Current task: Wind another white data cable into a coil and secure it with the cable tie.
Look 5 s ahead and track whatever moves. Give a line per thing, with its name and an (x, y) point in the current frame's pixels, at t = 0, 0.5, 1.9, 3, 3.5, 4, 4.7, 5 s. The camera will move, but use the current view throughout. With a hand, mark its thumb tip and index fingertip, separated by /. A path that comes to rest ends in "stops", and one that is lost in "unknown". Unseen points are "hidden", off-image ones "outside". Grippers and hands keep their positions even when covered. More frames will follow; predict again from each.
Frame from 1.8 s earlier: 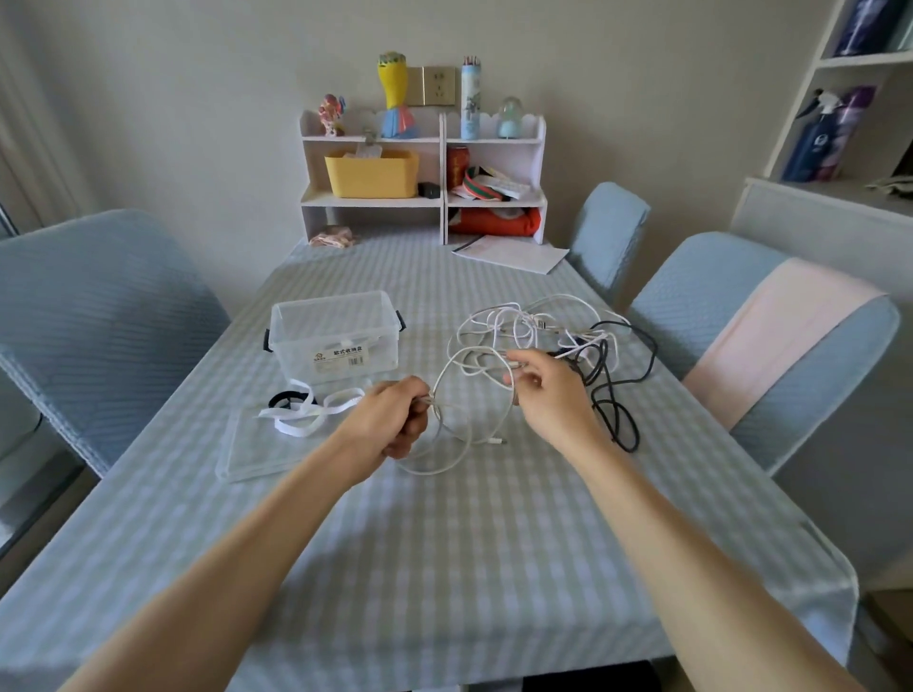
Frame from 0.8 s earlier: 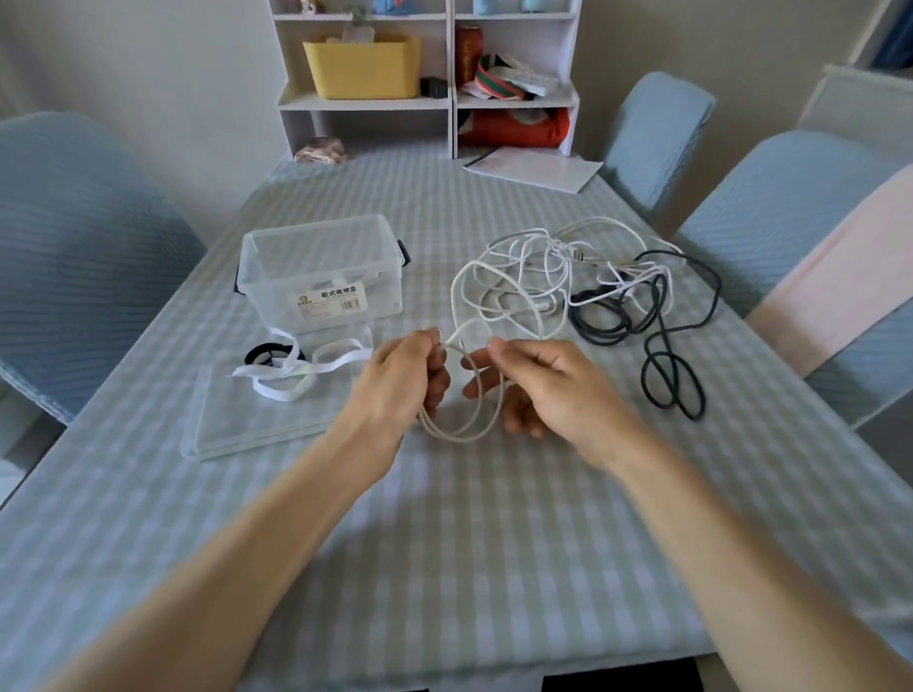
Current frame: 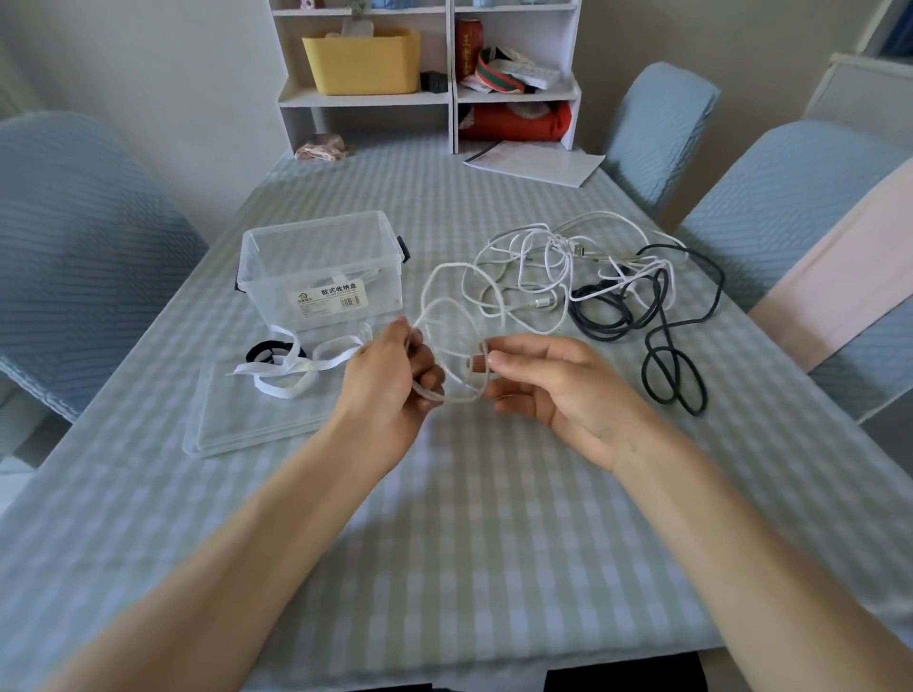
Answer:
white data cable: (454, 350) (443, 316) (503, 311) (444, 297) (441, 326) (476, 390) (497, 360) (493, 365)
left hand: (412, 330)/(416, 344) (401, 316)/(423, 336) (498, 272)/(503, 308) (409, 270)/(432, 270) (425, 272)/(426, 262) (512, 341)/(504, 362) (492, 303)/(485, 322) (505, 337)/(500, 327)
right hand: (486, 364)/(474, 356) (483, 351)/(462, 348) (550, 306)/(531, 301) (473, 368)/(477, 376) (534, 328)/(530, 340) (515, 334)/(530, 325) (510, 338)/(494, 343) (508, 338)/(494, 352)

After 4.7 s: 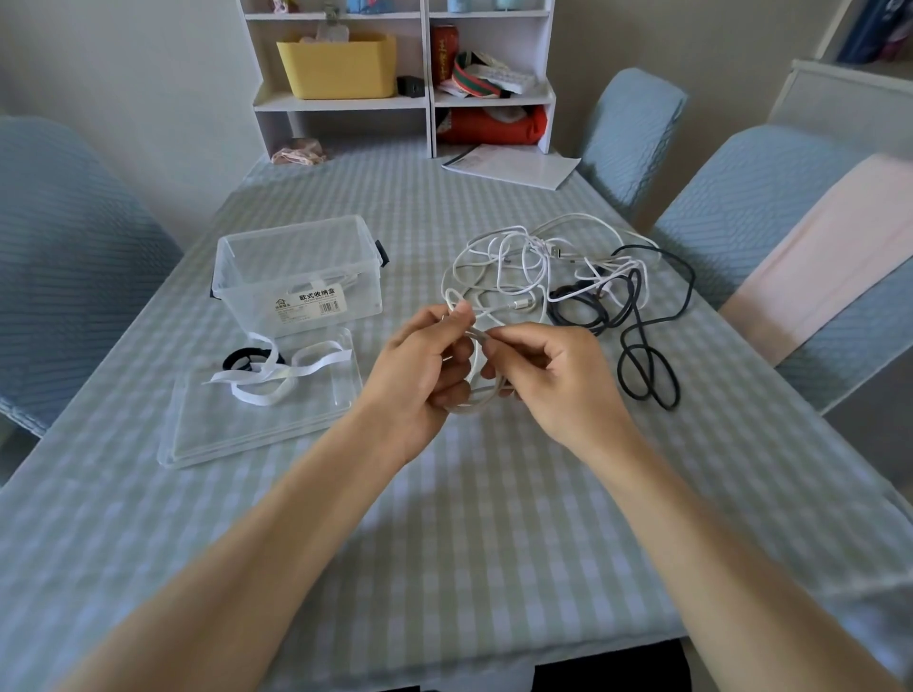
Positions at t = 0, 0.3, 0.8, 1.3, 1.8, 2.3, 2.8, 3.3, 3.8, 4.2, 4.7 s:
white data cable: (478, 364) (474, 369) (472, 376) (477, 380) (481, 373) (494, 361) (505, 341) (489, 368) (430, 322) (377, 314) (373, 313)
left hand: (471, 309)/(465, 328) (485, 342)/(480, 332) (480, 336)/(482, 340) (478, 346)/(480, 345) (459, 343)/(459, 286) (487, 316)/(455, 323) (463, 323)/(468, 340) (492, 304)/(490, 347) (411, 278)/(395, 307) (347, 270)/(346, 294) (352, 257)/(365, 279)
right hand: (490, 342)/(475, 347) (488, 343)/(475, 357) (492, 345)/(479, 358) (493, 355)/(483, 368) (501, 343)/(487, 355) (518, 331)/(505, 338) (568, 298)/(552, 305) (522, 319)/(504, 312) (474, 361)/(471, 376) (467, 385)/(473, 410) (477, 378)/(492, 395)

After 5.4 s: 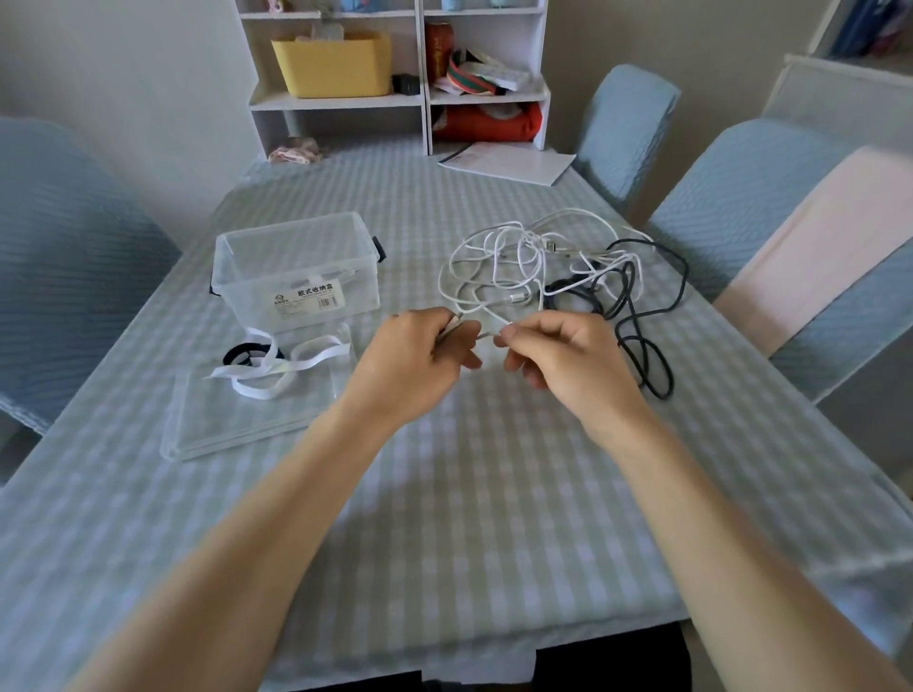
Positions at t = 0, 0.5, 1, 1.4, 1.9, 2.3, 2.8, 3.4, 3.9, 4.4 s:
white data cable: (459, 331) (435, 334) (408, 310) (410, 305) (457, 330) (430, 319) (410, 308) (446, 342) (444, 348) (450, 365)
left hand: (467, 324)/(463, 355) (429, 293)/(456, 321) (386, 275)/(410, 273) (385, 286)/(387, 287) (435, 298)/(445, 311) (406, 295)/(413, 303) (381, 298)/(381, 302) (426, 311)/(433, 327) (431, 294)/(439, 330) (452, 302)/(459, 322)
right hand: (503, 329)/(496, 344) (464, 381)/(440, 370) (464, 370)/(457, 385) (469, 384)/(475, 388) (508, 322)/(513, 318) (477, 362)/(515, 399) (465, 348)/(463, 390) (473, 332)/(458, 346) (477, 346)/(476, 365) (478, 351)/(464, 353)

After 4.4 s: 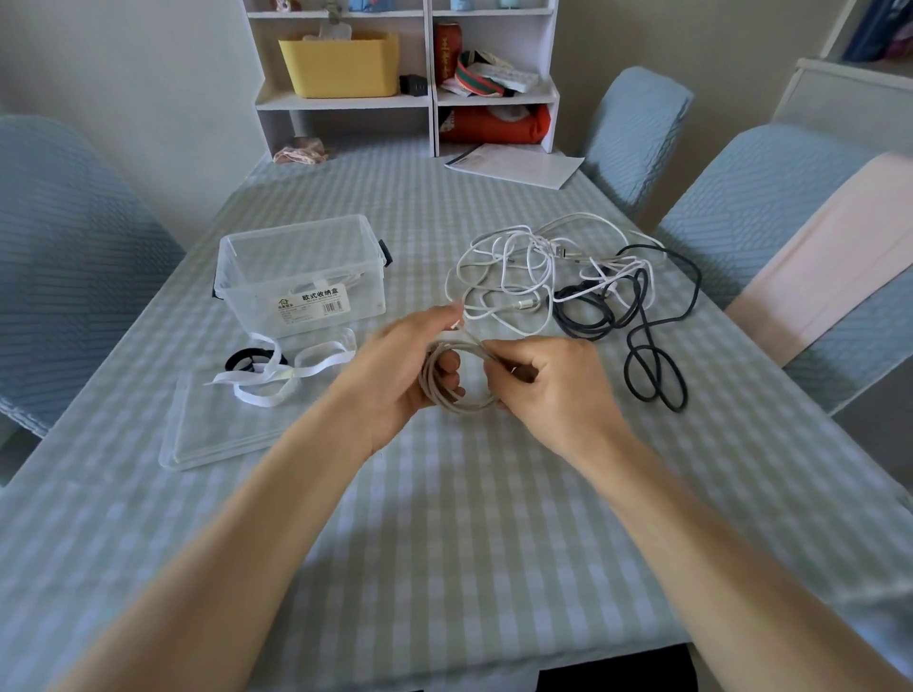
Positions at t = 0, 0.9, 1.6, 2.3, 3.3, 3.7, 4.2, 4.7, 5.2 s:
white data cable: (461, 375) (444, 352) (463, 356) (451, 387) (461, 378) (465, 374) (436, 367) (443, 371) (427, 356)
left hand: (464, 311)/(471, 331) (430, 323)/(450, 319) (460, 329)/(458, 357) (462, 359)/(437, 395) (439, 358)/(432, 361) (408, 407)/(420, 386) (375, 395)/(386, 382) (450, 356)/(455, 364) (413, 322)/(398, 344)
right hand: (489, 362)/(475, 363) (451, 357)/(473, 330) (472, 359)/(487, 333) (450, 385)/(462, 354) (457, 377)/(482, 363) (465, 373)/(488, 365) (440, 360)/(444, 378) (452, 336)/(478, 379) (469, 343)/(465, 359)

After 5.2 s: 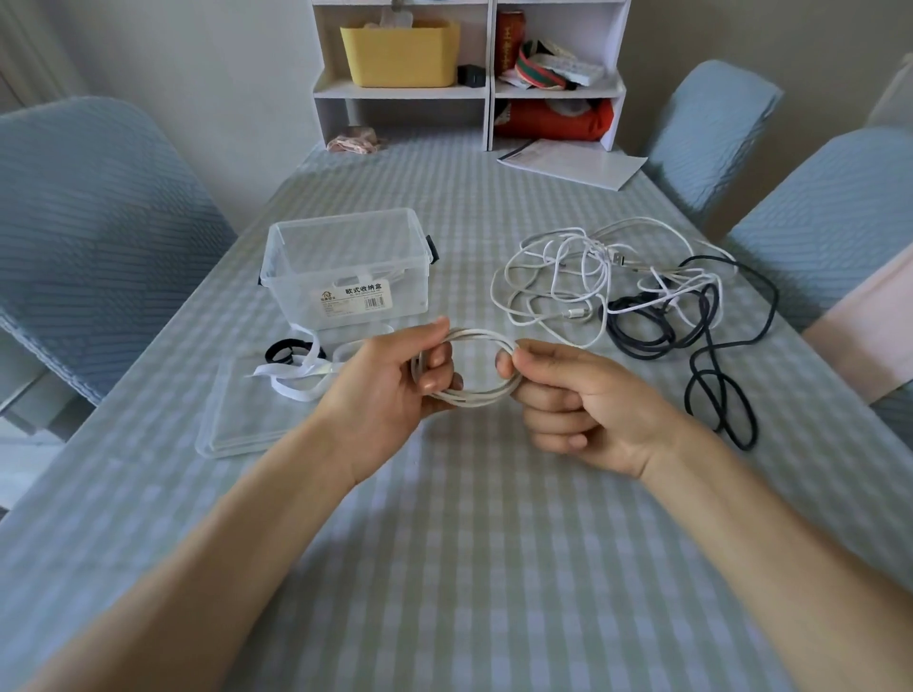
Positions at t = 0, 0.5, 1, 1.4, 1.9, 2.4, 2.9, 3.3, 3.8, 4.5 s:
white data cable: (468, 367) (486, 373) (485, 376) (473, 375) (449, 377) (452, 405) (409, 439) (338, 422) (279, 396) (308, 402)
white cable tie: (321, 367) (321, 367) (321, 367) (321, 367) (321, 367) (321, 367) (321, 367) (321, 367) (337, 372) (359, 383)
white cable tie: (292, 372) (292, 372) (292, 372) (292, 372) (292, 372) (292, 372) (292, 372) (292, 372) (287, 367) (335, 369)
left hand: (455, 328)/(439, 352) (472, 344)/(459, 372) (475, 361)/(459, 393) (456, 360)/(428, 388) (439, 357)/(415, 384) (438, 379)/(434, 412) (374, 433)/(372, 416) (292, 440)/(281, 423) (248, 417)/(237, 418) (285, 418)/(301, 412)
right hand: (514, 356)/(508, 374) (504, 333)/(537, 367) (511, 339)/(542, 366) (498, 346)/(505, 387) (466, 401)/(465, 323) (499, 421)/(517, 410) (451, 478)/(461, 447) (386, 417)/(410, 406) (344, 372)/(337, 357) (387, 394)/(384, 393)

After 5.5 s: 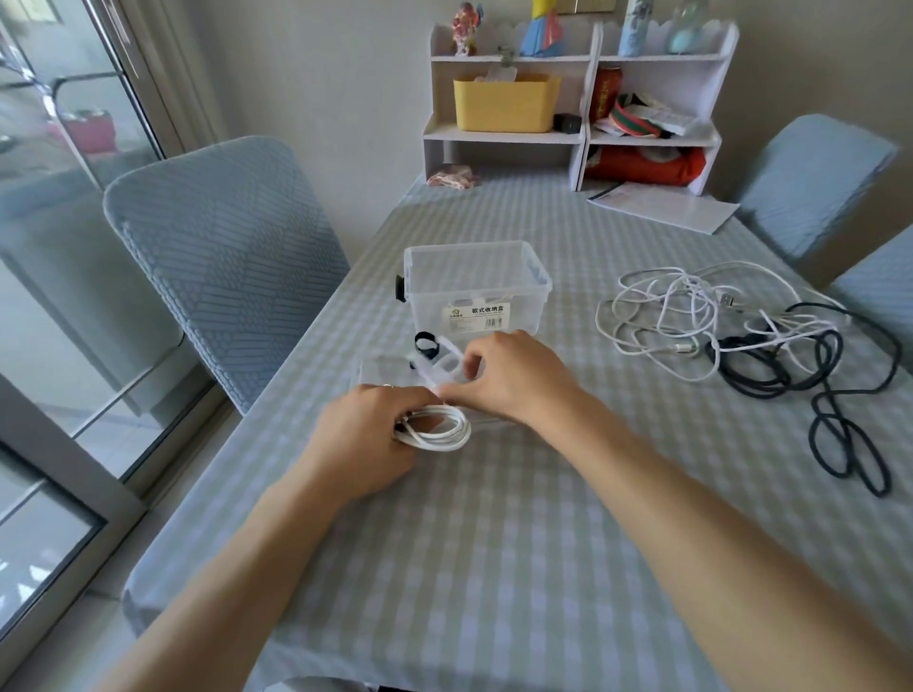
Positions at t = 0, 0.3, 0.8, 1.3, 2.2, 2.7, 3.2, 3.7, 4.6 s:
white data cable: (429, 427) (423, 415) (384, 389) (366, 383) (593, 480) (594, 435) (688, 460) (697, 473) (690, 472)
white cable tie: (449, 371) (463, 349) (481, 328) (507, 359) (702, 465) (698, 469) (705, 476) (705, 501) (699, 472)
white cable tie: (432, 367) (473, 387) (487, 378) (452, 370) stops
left hand: (415, 433)/(440, 415) (397, 425)/(417, 421) (412, 392)/(396, 420) (412, 386)/(409, 407) (576, 470)/(625, 449) (566, 438)/(556, 451) (661, 447)/(638, 442) (668, 472)/(682, 415) (673, 495)/(681, 475)
right hand: (437, 390)/(471, 379) (465, 366)/(474, 378) (478, 353)/(488, 367) (498, 356)/(515, 368) (683, 441)/(685, 431) (661, 494)/(666, 459) (672, 522)/(686, 443) (686, 518)/(692, 475) (685, 505)/(670, 424)

